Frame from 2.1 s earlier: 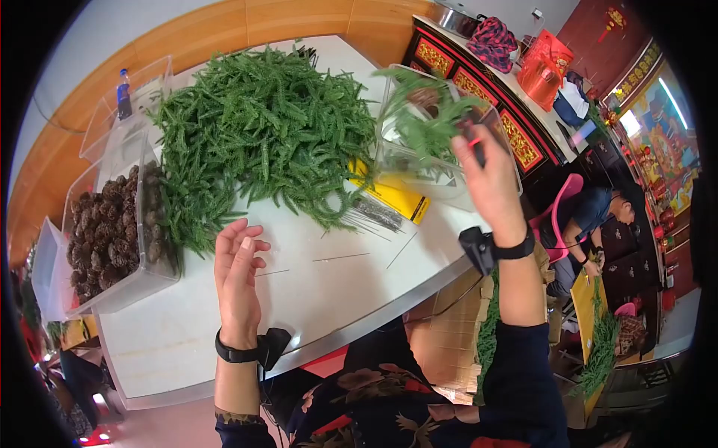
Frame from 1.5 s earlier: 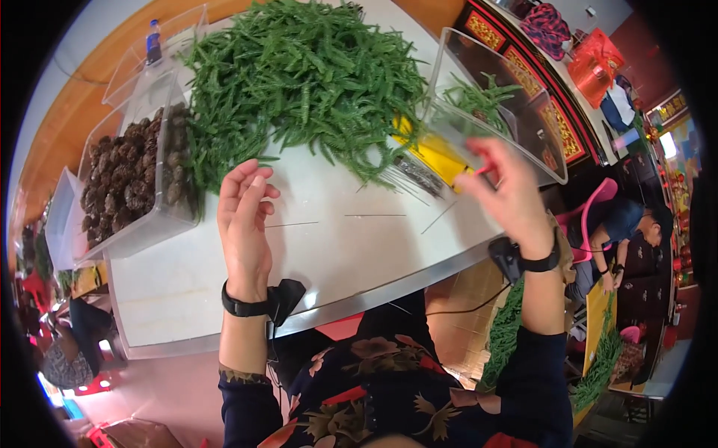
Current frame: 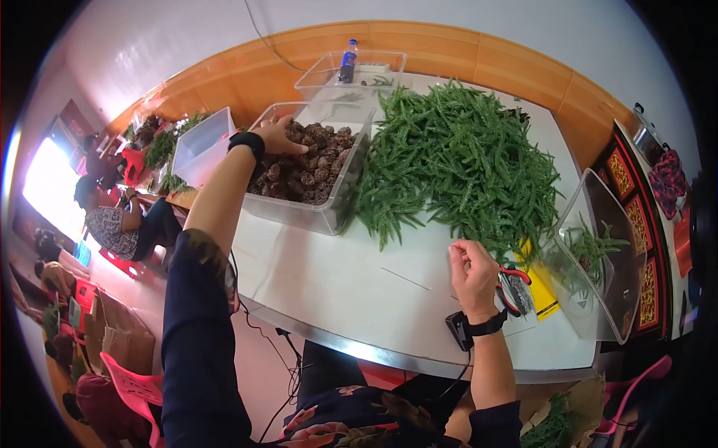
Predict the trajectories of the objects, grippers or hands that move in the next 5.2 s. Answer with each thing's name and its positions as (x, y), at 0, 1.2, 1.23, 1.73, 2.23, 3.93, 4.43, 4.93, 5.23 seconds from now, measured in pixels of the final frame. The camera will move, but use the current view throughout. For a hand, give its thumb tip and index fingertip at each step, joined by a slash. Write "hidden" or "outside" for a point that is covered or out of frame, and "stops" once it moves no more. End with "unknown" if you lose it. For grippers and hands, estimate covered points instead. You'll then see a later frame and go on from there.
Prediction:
handful of pine cones: hidden (280, 103) (281, 100) (415, 241) (411, 248) stops
small wired pine cone: hidden hidden hidden hidden (441, 272) (441, 272) (441, 272) (425, 264) (429, 261)
left hand: (304, 150)/(289, 118) (284, 125)/(287, 102) (289, 121)/(292, 97) (398, 256)/(415, 227) (378, 229)/(388, 210) unknown
right hand: (454, 249)/(457, 248) (442, 255)/(446, 255) (442, 256)/(447, 255) (443, 254)/(447, 253) (450, 250)/(454, 251) (486, 233)/(488, 245) (438, 265)/(442, 264) (448, 261)/(452, 256) (441, 255)/(440, 249)

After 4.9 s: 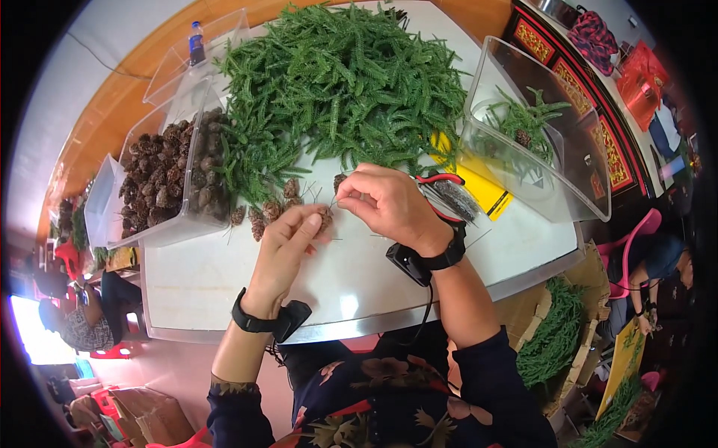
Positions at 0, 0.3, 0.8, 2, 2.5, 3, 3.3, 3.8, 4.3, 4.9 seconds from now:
small wired pine cone: (322, 217) (321, 213) (411, 208) (337, 185) (429, 136) (411, 154) hidden hidden hidden hidden
green artificial fir sprig: hidden hidden hidden hidden hidden (300, 154) (309, 170) (326, 173) (326, 175) (306, 175)
left hand: (314, 217)/(323, 208) (312, 207)/(329, 205) (356, 163)/(347, 151) (333, 184)/(319, 164) (366, 166)/(371, 141) (286, 164)/(288, 162) (301, 203)/(298, 196) (310, 213)/(311, 183) (306, 190)/(313, 174) (267, 192)/(278, 173)
right hand: (345, 202)/(348, 195) (330, 201)/(328, 193) (408, 138)/(393, 131) (352, 172)/(340, 175) (436, 124)/(421, 116) (420, 139)/(409, 130) (369, 169)/(357, 166) (367, 183)/(352, 178) (348, 231)/(331, 229) (358, 190)/(347, 179)

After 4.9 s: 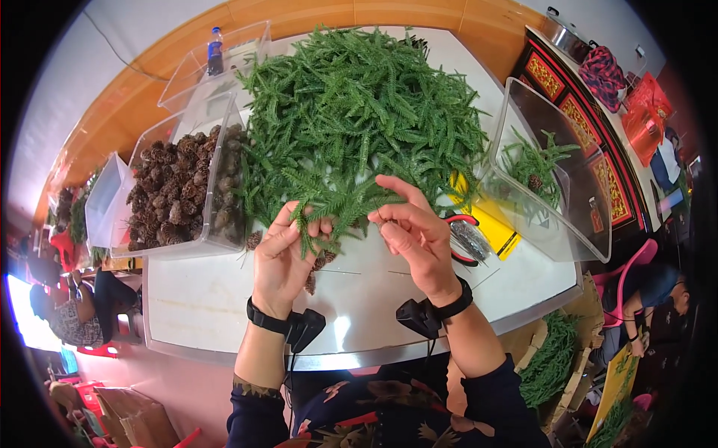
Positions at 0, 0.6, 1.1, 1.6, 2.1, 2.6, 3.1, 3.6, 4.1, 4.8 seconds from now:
small wired pine cone: hidden (371, 230) (374, 235) (378, 240) (351, 247) (352, 246) (348, 248) (361, 258) (378, 269) (366, 268)
green artificial fir sprig: (333, 208) (336, 216) (334, 218) (336, 223) (348, 229) (342, 233) (334, 236) (340, 246) (363, 260) (371, 267)
left hand: (293, 222)/(304, 203) (313, 216)/(327, 213) (313, 216)/(325, 209) (314, 221)/(324, 218) (338, 230)/(346, 222) (341, 242)/(342, 232) (341, 235)/(339, 227) (356, 242)/(352, 235) (378, 260)/(375, 248) (367, 251)/(372, 247)
right hand: (387, 230)/(377, 218) (369, 236)/(361, 216) (362, 241)/(355, 228) (363, 242)/(359, 232) (361, 242)/(362, 222) (346, 259)/(362, 237) (353, 256)/(363, 237) (370, 232)/(370, 216) (382, 245)/(381, 244) (396, 244)/(391, 240)

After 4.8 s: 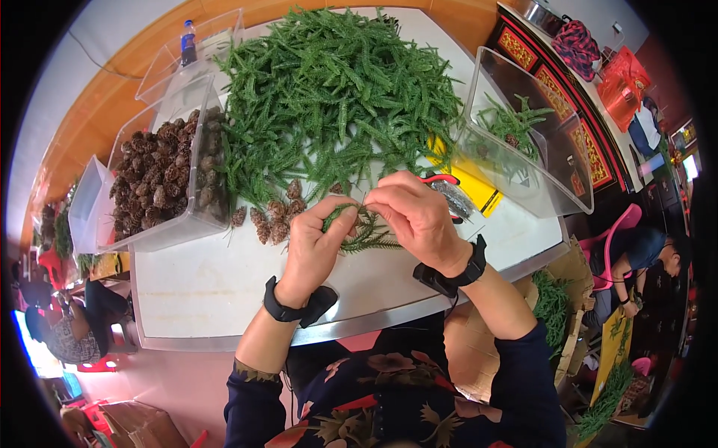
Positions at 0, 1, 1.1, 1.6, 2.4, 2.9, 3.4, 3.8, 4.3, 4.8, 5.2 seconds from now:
red-and-black needle-nose pliers: (441, 186) (426, 192) (426, 190) (417, 194) (443, 168) (388, 162) (367, 233) (384, 222) (389, 196) (359, 244) (396, 208)
green artificial fir sprig: (357, 228) (361, 227) (364, 226) (350, 220) (354, 221) (359, 225) (343, 222) (350, 237) (347, 231) (340, 231) (357, 253)
left hand: (351, 214)/(356, 210) (355, 214)/(360, 204) (356, 213)/(361, 204) (345, 208)/(348, 197) (347, 211)/(347, 199) (350, 215)/(351, 202) (339, 209)/(342, 198) (337, 216)/(344, 207) (344, 217)/(349, 208) (346, 213)/(352, 207) (342, 222)/(349, 217)
right hand: (380, 203)/(375, 198) (437, 182)/(438, 170) (447, 188)/(448, 172) (436, 195)/(439, 172) (439, 188)/(443, 176) (364, 188)/(372, 190) (360, 230)/(364, 216) (384, 229)/(388, 208) (356, 223)/(367, 203) (376, 236)/(361, 221) (420, 209)/(390, 191)

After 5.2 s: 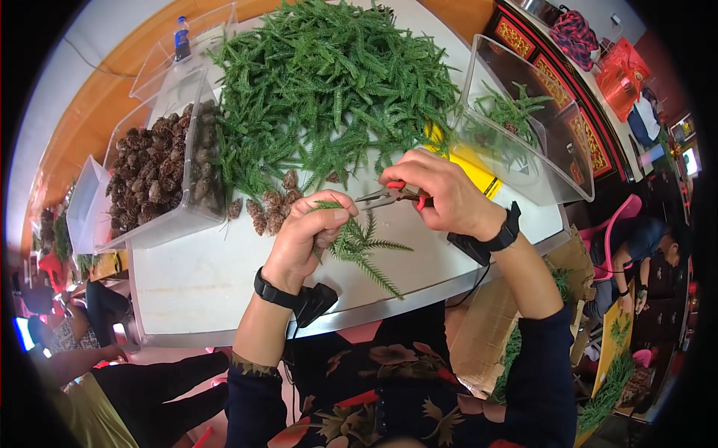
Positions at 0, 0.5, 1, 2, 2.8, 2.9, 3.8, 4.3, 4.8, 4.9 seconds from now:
red-and-black needle-nose pliers: (394, 195) (381, 200) (380, 212) (394, 194) (397, 188) (390, 198) (391, 206) (387, 211) (389, 199) (395, 199)
green artificial fir sprig: (356, 242) (346, 261) (344, 271) (355, 235) (350, 249) (348, 254) (351, 263) (352, 254) (350, 229) (354, 240)
left hand: (340, 210)/(346, 205) (336, 229)/(351, 226) (335, 243)/(354, 239) (343, 206)/(348, 201) (336, 210)/(344, 211) (337, 220)/(346, 218) (336, 225)/(347, 224) (339, 216)/(349, 212) (347, 206)/(348, 200) (349, 211)/(352, 208)
right hand: (419, 197)/(388, 178) (412, 191)/(372, 182) (407, 199)/(378, 192) (420, 210)/(411, 189) (428, 201)/(406, 178) (427, 206)/(399, 185) (421, 214)/(394, 196) (415, 224)/(405, 211) (411, 214)/(410, 198) (416, 211)/(404, 190)

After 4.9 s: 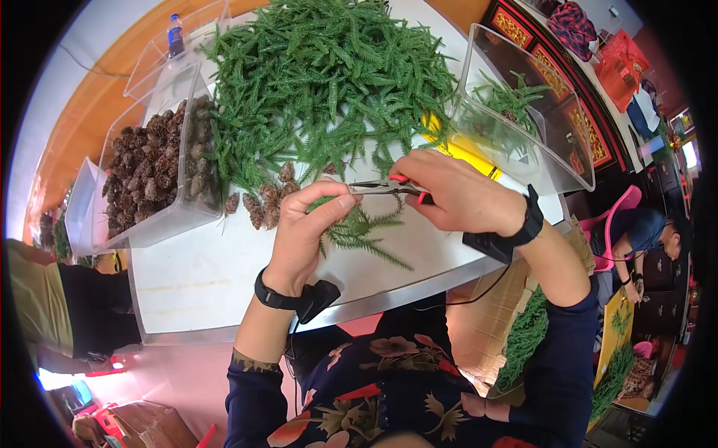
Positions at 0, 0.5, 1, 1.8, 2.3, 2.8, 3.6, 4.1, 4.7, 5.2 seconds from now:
red-and-black needle-nose pliers: (394, 188) (388, 198) (379, 202) (397, 190) (389, 204) (402, 186) (388, 208) (393, 196) stops
green artificial fir sprig: (352, 231) (344, 257) (341, 258) (347, 243) (344, 255) (346, 234) (342, 271) (350, 237) (348, 225) (346, 225)
left hand: (347, 202)/(350, 198) (334, 226)/(343, 229) (334, 224)/(345, 225) (342, 203)/(346, 199) (342, 221)/(350, 219) (349, 204)/(352, 197) (340, 232)/(351, 229) (354, 212)/(356, 203) (346, 197)/(345, 189) (341, 192)/(343, 181)
right hand: (415, 200)/(402, 180) (419, 204)/(382, 189) (406, 209)/(381, 196) (419, 197)/(406, 178) (411, 205)/(399, 193) (409, 202)/(413, 183) (405, 208)/(390, 194) (412, 215)/(414, 199) (410, 216)/(415, 200) (409, 223)/(405, 200)

